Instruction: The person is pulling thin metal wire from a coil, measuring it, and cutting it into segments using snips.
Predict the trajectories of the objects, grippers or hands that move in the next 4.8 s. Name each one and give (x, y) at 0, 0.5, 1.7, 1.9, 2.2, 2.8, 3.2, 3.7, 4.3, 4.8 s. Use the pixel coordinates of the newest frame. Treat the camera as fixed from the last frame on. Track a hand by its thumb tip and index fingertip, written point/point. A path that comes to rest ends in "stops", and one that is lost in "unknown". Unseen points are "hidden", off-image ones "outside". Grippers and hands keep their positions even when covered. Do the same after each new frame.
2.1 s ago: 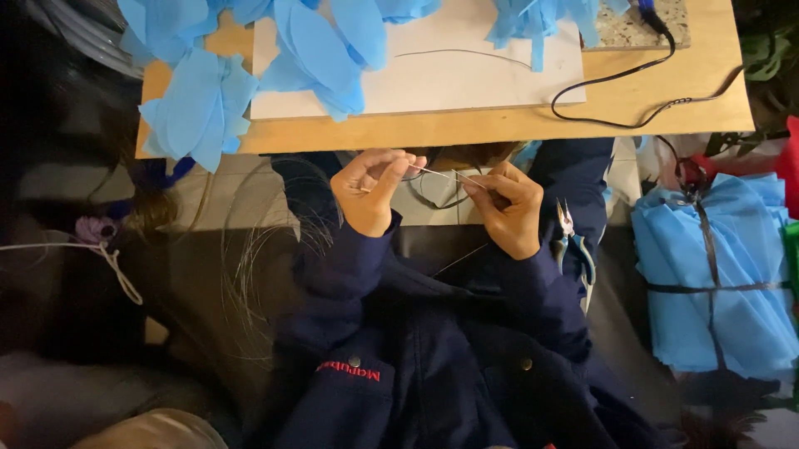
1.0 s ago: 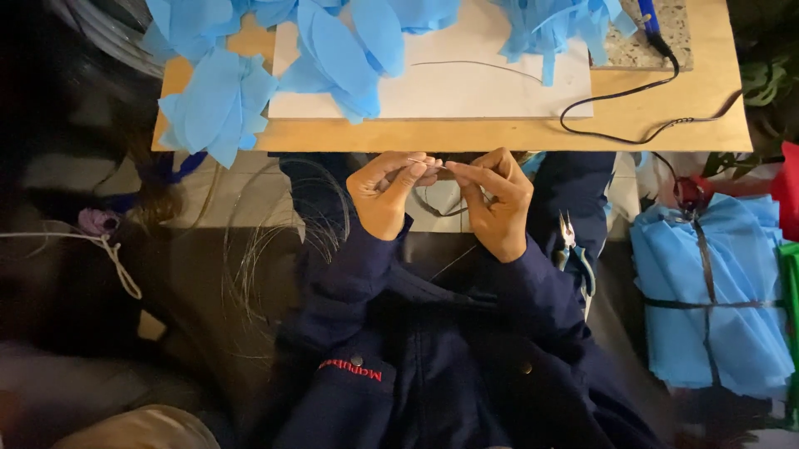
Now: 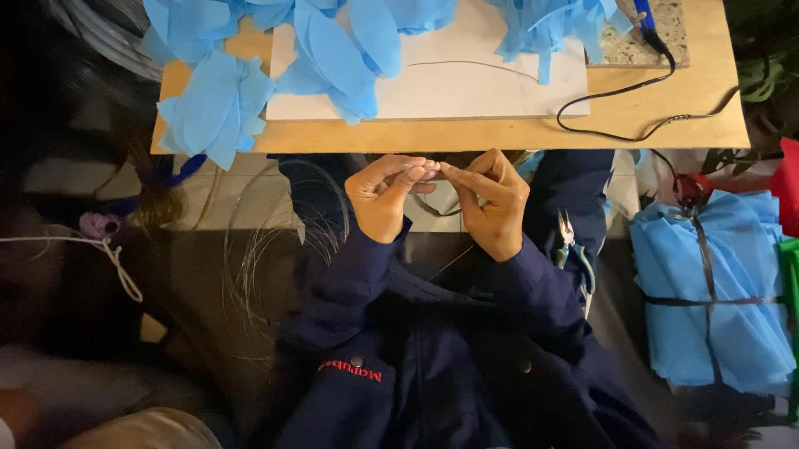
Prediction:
coil of thin metal wire: (287, 243) (276, 245) (278, 242) (278, 243) (278, 243) (288, 239) (297, 238) (301, 239) stops
short measuring wire: (422, 166) (414, 154) (413, 163) (413, 164) (413, 166) (412, 161) (411, 155) (412, 162) (427, 183) (435, 205)
left hand: (421, 166)/(424, 159) (405, 149)/(408, 147) (382, 146)/(388, 156) (384, 148)/(389, 157) (385, 147)/(386, 157) (433, 161)/(436, 161) (437, 161)/(439, 166) (424, 163)/(430, 162) (479, 189)/(479, 188) (455, 198)/(457, 205)
right hand: (452, 171)/(444, 165) (449, 163)/(446, 160) (456, 172)/(449, 173) (457, 172)/(450, 174) (452, 175)/(447, 175) (460, 176)/(461, 178) (460, 189)/(471, 168) (463, 184)/(466, 178) (488, 193)/(491, 195) (550, 249)/(578, 245)

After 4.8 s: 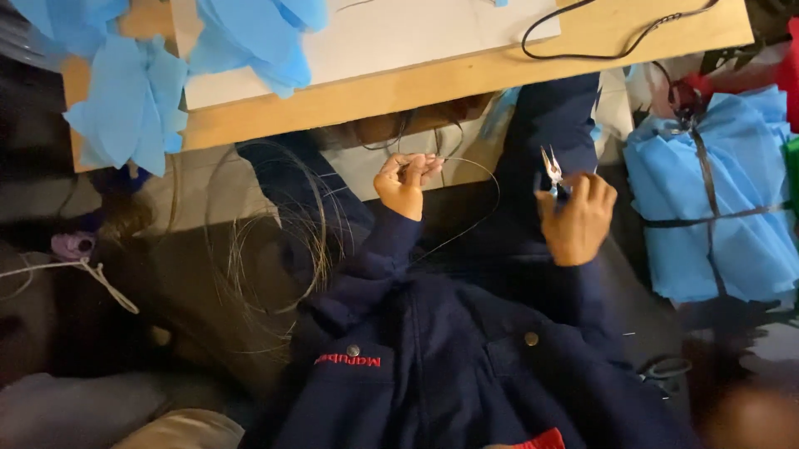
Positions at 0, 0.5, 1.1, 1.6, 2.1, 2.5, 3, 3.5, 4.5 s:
blue-handled needle-nose pliers: (557, 185) (562, 189) (460, 208) (455, 187) (455, 189) (459, 194) (457, 192) (465, 190) (442, 241)
short measuring wire: (402, 167) (403, 175) (393, 185) (393, 191) (392, 192) (394, 195) (393, 195) (402, 195) (448, 166)
left hand: (421, 156)/(425, 162) (420, 162)/(424, 166) (415, 165)/(418, 173) (418, 172)/(422, 179) (418, 176)/(423, 181) (422, 179)/(426, 186) (424, 179)/(429, 186) (436, 176)/(445, 182) (474, 167)/(476, 177)
right hand: (532, 192)/(561, 184) (558, 205)/(568, 200) (454, 238)/(454, 229) (450, 218)/(450, 214) (452, 211)/(451, 217) (440, 215)/(458, 207) (445, 209)/(448, 209) (462, 209)/(461, 218) (444, 275)/(437, 265)

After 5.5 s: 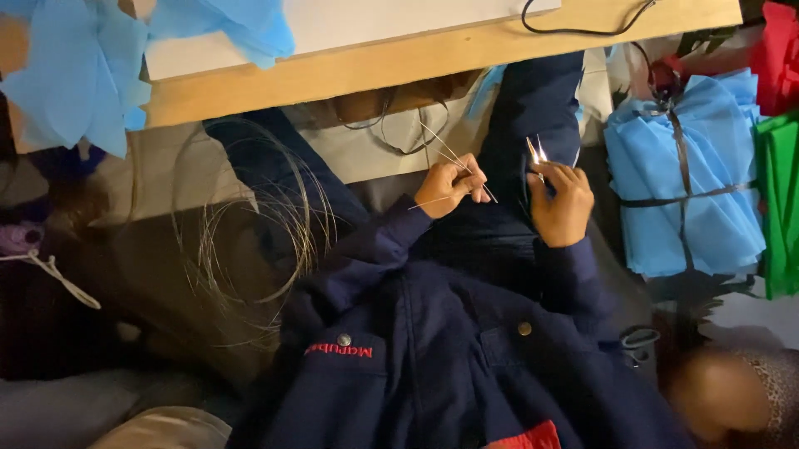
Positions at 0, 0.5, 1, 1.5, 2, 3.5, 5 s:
short measuring wire: (454, 157) (450, 170) (441, 166) (431, 162) (421, 157) (376, 141) (391, 149)
cut wire segment: (457, 166) (444, 160) outside outside stops
left hand: (487, 178)/(484, 184) (490, 189)/(489, 194) (475, 175)/(479, 180) (454, 179)/(465, 172) (422, 138)/(436, 130) (368, 132)/(377, 133) (411, 139)/(411, 136)
right hand: (525, 175)/(529, 169) (447, 170)/(448, 159) outside (454, 13)/(462, 22) (458, 174)/(461, 176) (462, 180)/(460, 181) (427, 161)/(426, 154)

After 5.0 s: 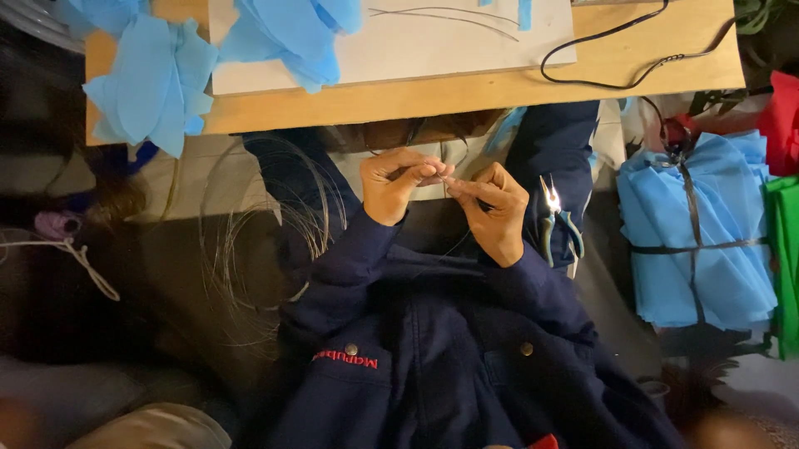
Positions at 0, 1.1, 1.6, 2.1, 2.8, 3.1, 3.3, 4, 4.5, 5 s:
blue-handled needle-nose pliers: (556, 215) (556, 215) (556, 215) (556, 215) (556, 215) (556, 215) (556, 215) (560, 214) (581, 224) (455, 245)
short measuring wire: (418, 172) (391, 146) (382, 152) (387, 155) (388, 163) (394, 161) (398, 166) (379, 184) (371, 191) (373, 201)
left hand: (437, 165)/(437, 162) (416, 152)/(412, 158) (383, 141)/(382, 149) (388, 148)/(388, 153) (397, 162)/(397, 166) (432, 173)/(430, 172) (448, 181)/(445, 180) (412, 180)/(411, 186) (411, 184)/(412, 188) (405, 189)/(407, 193)
right hand: (450, 185)/(450, 179) (430, 207)/(441, 186) (451, 201)/(451, 182) (461, 197)/(448, 191) (454, 191)/(454, 192) (459, 191)/(459, 194) (460, 191)/(460, 194) (540, 230)/(566, 230) (571, 237)/(567, 243) (445, 266)/(440, 255)

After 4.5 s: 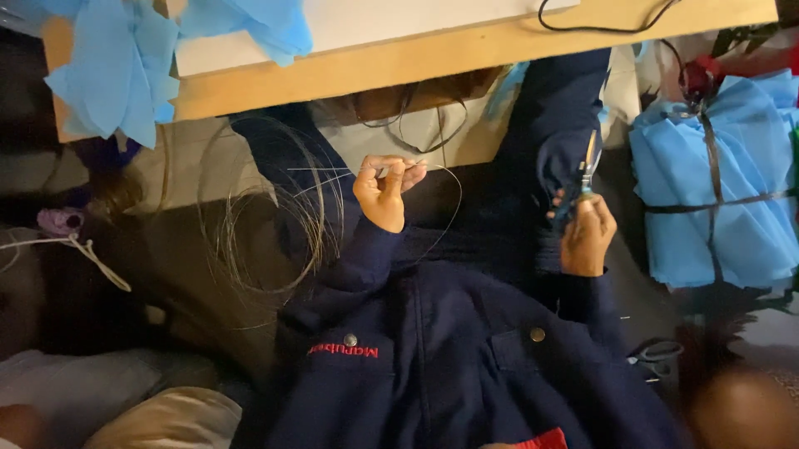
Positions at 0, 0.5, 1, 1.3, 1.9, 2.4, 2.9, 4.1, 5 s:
blue-handled needle-nose pliers: (584, 190) (447, 222) (453, 189) (455, 188) (454, 187) (454, 188) (460, 191) (462, 195) (467, 198)
short measuring wire: (357, 171) (359, 182) (368, 185) (371, 189) (371, 193) (372, 192) (376, 195) (380, 199) (400, 210)
left hand: (398, 161)/(400, 165) (392, 167)/(395, 171) (406, 172)/(409, 176) (406, 173)/(407, 177) (407, 176)/(409, 181) (408, 177)/(409, 181) (412, 181)/(414, 184) (418, 186)/(420, 188) (435, 183)/(442, 193)
right hand: (573, 204)/(570, 210) (439, 245)/(433, 234) (444, 217)/(446, 209) (443, 213)/(445, 207) (442, 211)/(447, 210) (445, 216)/(449, 214) (449, 218)/(457, 212) (436, 206)/(442, 212) (460, 202)/(456, 215)

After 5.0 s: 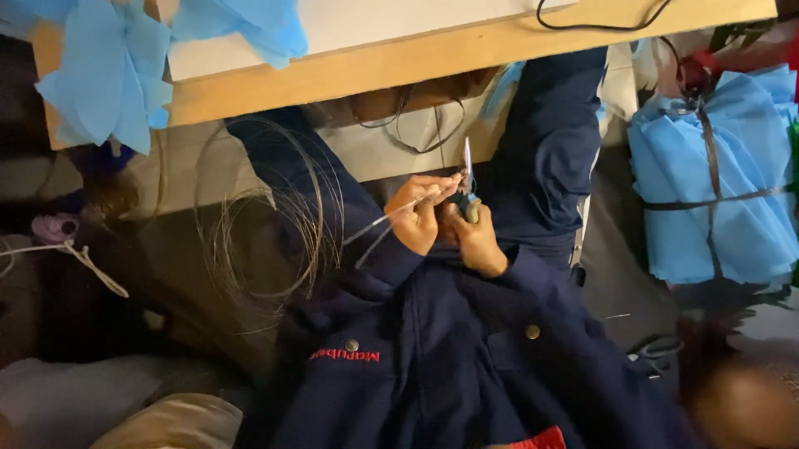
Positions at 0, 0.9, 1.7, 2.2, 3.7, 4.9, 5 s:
blue-handled needle-nose pliers: (467, 196) (470, 220) (557, 179) (555, 179) hidden hidden hidden
short measuring wire: (399, 210) (443, 166) (469, 194) (471, 217) hidden hidden hidden
cut wire segment: (397, 216) (448, 168) (466, 194) (464, 212) outside stops
left hand: (435, 182)/(442, 192) (466, 176)/(466, 181) (485, 203)/(484, 206) (488, 228)/(486, 231) (416, 137)/(425, 156) (456, 131)/(454, 160) (455, 131)/(453, 160)
right hand: (460, 199)/(457, 213) (464, 242)/(464, 236) (536, 202)/(562, 190) (462, 195)/(456, 185) (470, 73)/(470, 72) (457, 108)/(454, 124) (453, 106)/(450, 125)

